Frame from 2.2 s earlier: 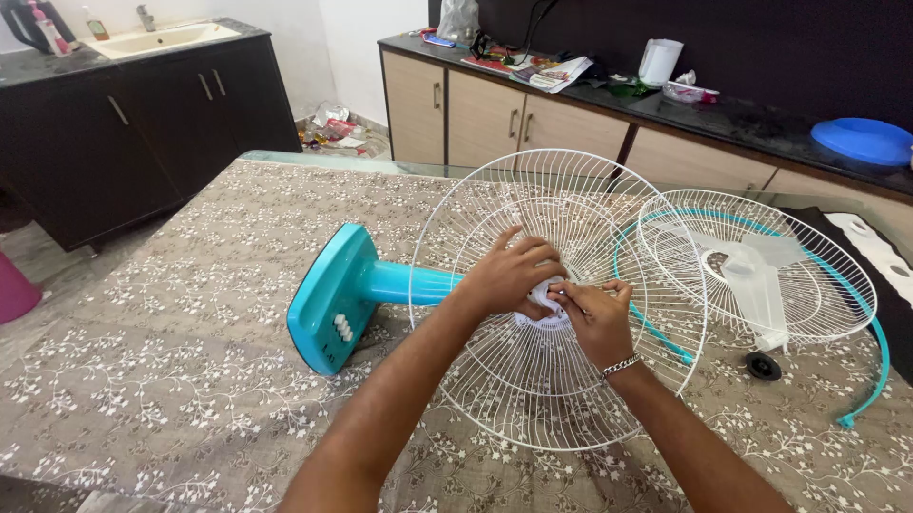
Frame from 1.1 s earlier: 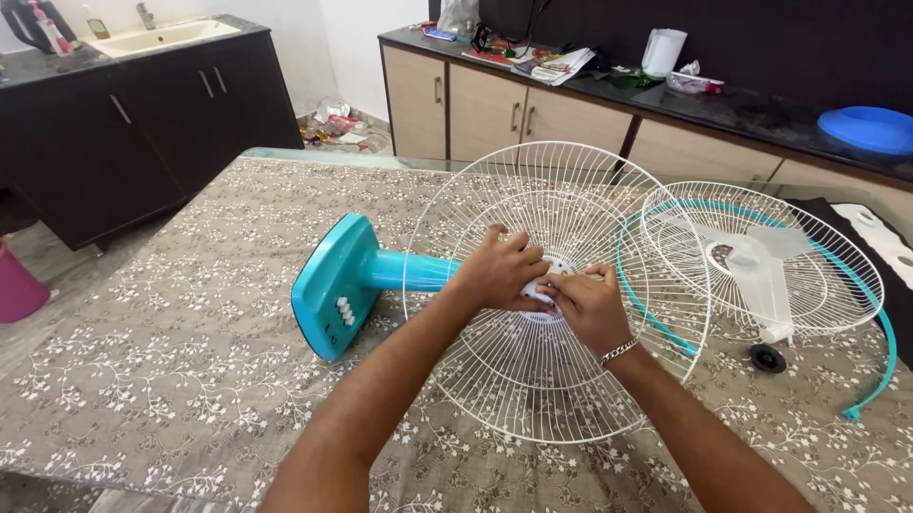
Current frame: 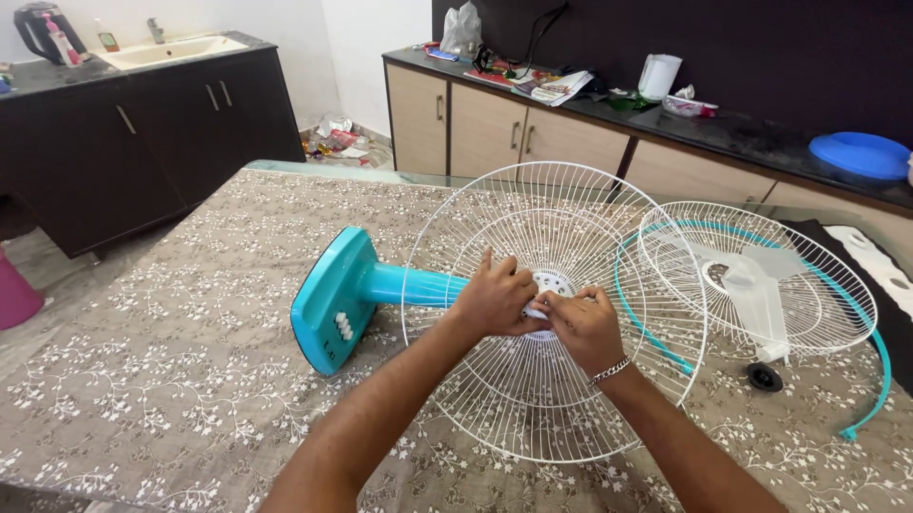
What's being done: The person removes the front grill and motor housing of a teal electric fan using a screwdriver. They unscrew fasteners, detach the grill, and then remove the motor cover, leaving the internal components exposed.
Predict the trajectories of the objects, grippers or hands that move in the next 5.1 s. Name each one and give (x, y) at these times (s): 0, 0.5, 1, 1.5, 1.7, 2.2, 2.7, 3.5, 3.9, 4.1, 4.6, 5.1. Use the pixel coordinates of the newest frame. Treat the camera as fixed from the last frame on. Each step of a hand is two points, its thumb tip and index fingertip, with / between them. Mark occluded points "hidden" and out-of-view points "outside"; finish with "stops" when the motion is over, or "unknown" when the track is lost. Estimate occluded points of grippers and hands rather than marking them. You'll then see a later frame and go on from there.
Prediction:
left hand: (556, 330)/(520, 291) (561, 322)/(519, 295) (553, 320)/(524, 290) (558, 312)/(527, 279) (555, 308)/(531, 262) (557, 304)/(548, 259) (557, 283)/(551, 253) (534, 323)/(558, 280) (561, 307)/(550, 275) (556, 297)/(539, 273) (540, 320)/(557, 276) (556, 301)/(555, 264)

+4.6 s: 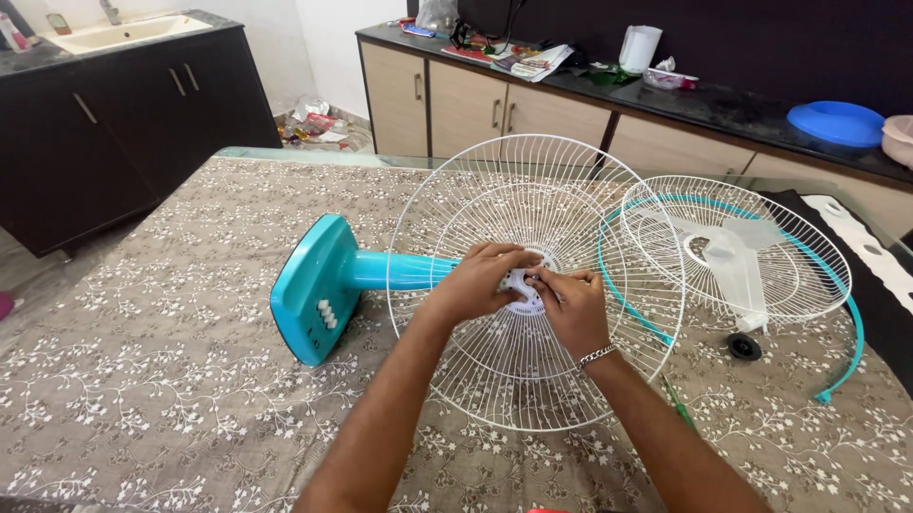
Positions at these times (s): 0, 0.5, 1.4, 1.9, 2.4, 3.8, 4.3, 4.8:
left hand: (522, 305)/(538, 260) (538, 285)/(536, 248) (536, 304)/(549, 236) (530, 309)/(545, 252) (541, 301)/(535, 268) (526, 307)/(506, 279) (532, 308)/(543, 255) (535, 308)/(549, 253)

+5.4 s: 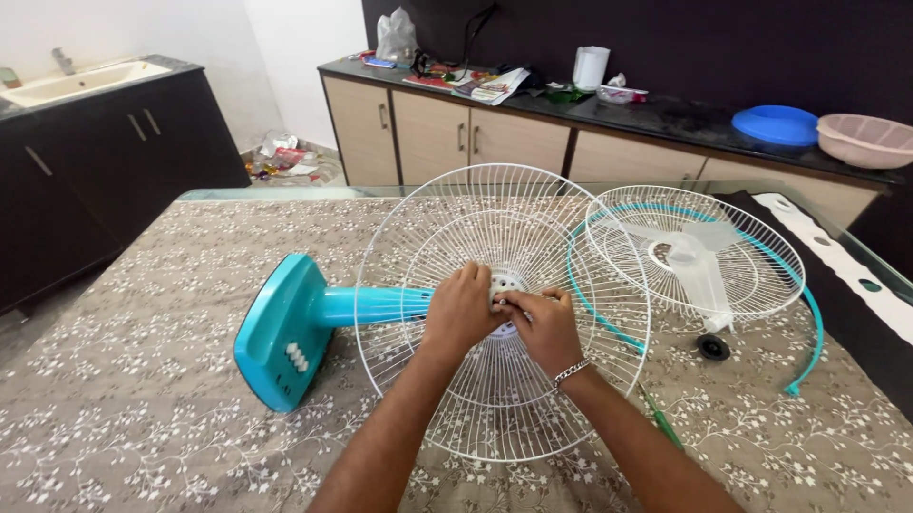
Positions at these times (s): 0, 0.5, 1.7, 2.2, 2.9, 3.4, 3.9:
left hand: (509, 313)/(484, 279) (490, 328)/(501, 281) (512, 321)/(502, 280) (510, 334)/(481, 303) (511, 332)/(485, 275) stops

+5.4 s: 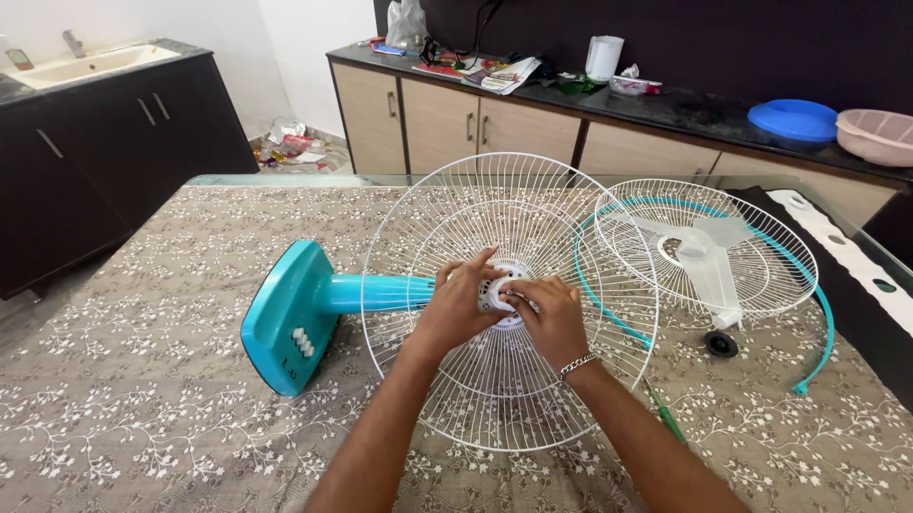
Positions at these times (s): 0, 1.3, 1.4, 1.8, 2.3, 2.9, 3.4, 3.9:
white wire rear fan grill: (508, 295) (508, 295) (508, 295) (508, 295) (508, 306) (522, 324) (536, 291) (645, 210)
white plastic lock nut: (502, 294) (686, 297) (687, 317) (660, 361) (667, 360) stops
left hand: (513, 320)/(494, 246) (515, 302)/(511, 289) (516, 300)/(511, 289) (515, 302)/(511, 289) (517, 315)/(508, 299) (515, 323)/(519, 295) (508, 269)/(503, 251) (454, 289)/(445, 281)
right hand: (508, 300)/(507, 289) (690, 309)/(704, 288) (690, 335)/(691, 320) (661, 339)/(650, 333) (637, 349)/(608, 345) (668, 383)/(639, 373) (700, 347)/(666, 337) (759, 293)/(700, 289)

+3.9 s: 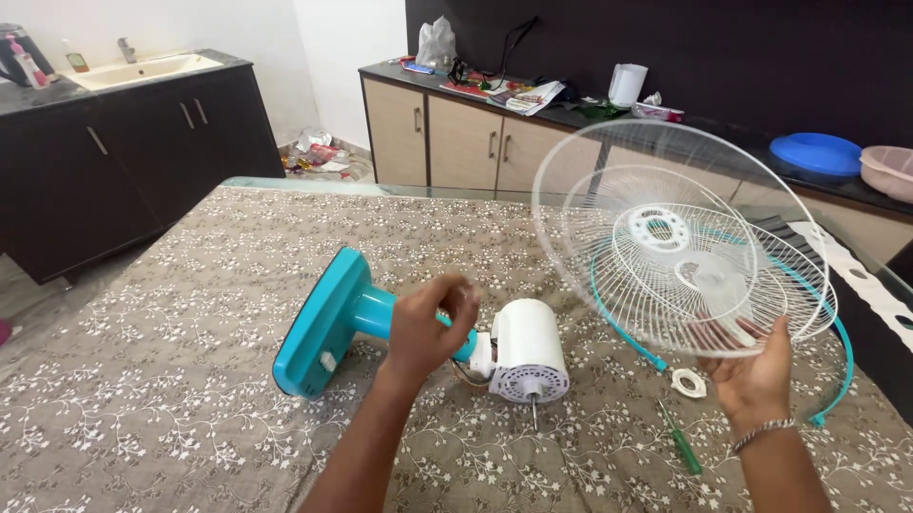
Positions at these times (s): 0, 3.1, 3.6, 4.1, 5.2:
white wire rear fan grill: (668, 232) (713, 257) stops
right hand: (782, 321)/(721, 313) (522, 434)/(537, 432) (521, 439)/(533, 432) (536, 426)/(528, 419) (532, 338)/(525, 324)

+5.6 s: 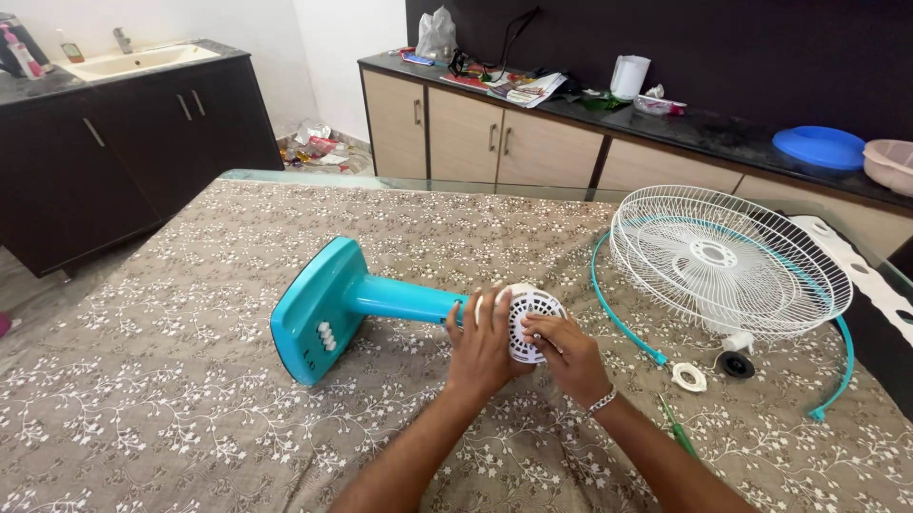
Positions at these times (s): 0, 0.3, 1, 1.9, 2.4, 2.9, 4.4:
green-handled screwdriver: (678, 430) (673, 425) (663, 416) (587, 328) (574, 343) (573, 337) (580, 332)
left hand: (533, 369)/(506, 289) (539, 368)/(504, 294) (541, 353)/(499, 281) (542, 357)/(502, 294) (537, 353)/(501, 296) stops
right hand: (530, 343)/(527, 331) (566, 359)/(580, 333) (664, 424)/(670, 423) (584, 341)/(592, 325) (559, 351)/(570, 336) (553, 346)/(565, 332) (558, 339)/(574, 328)

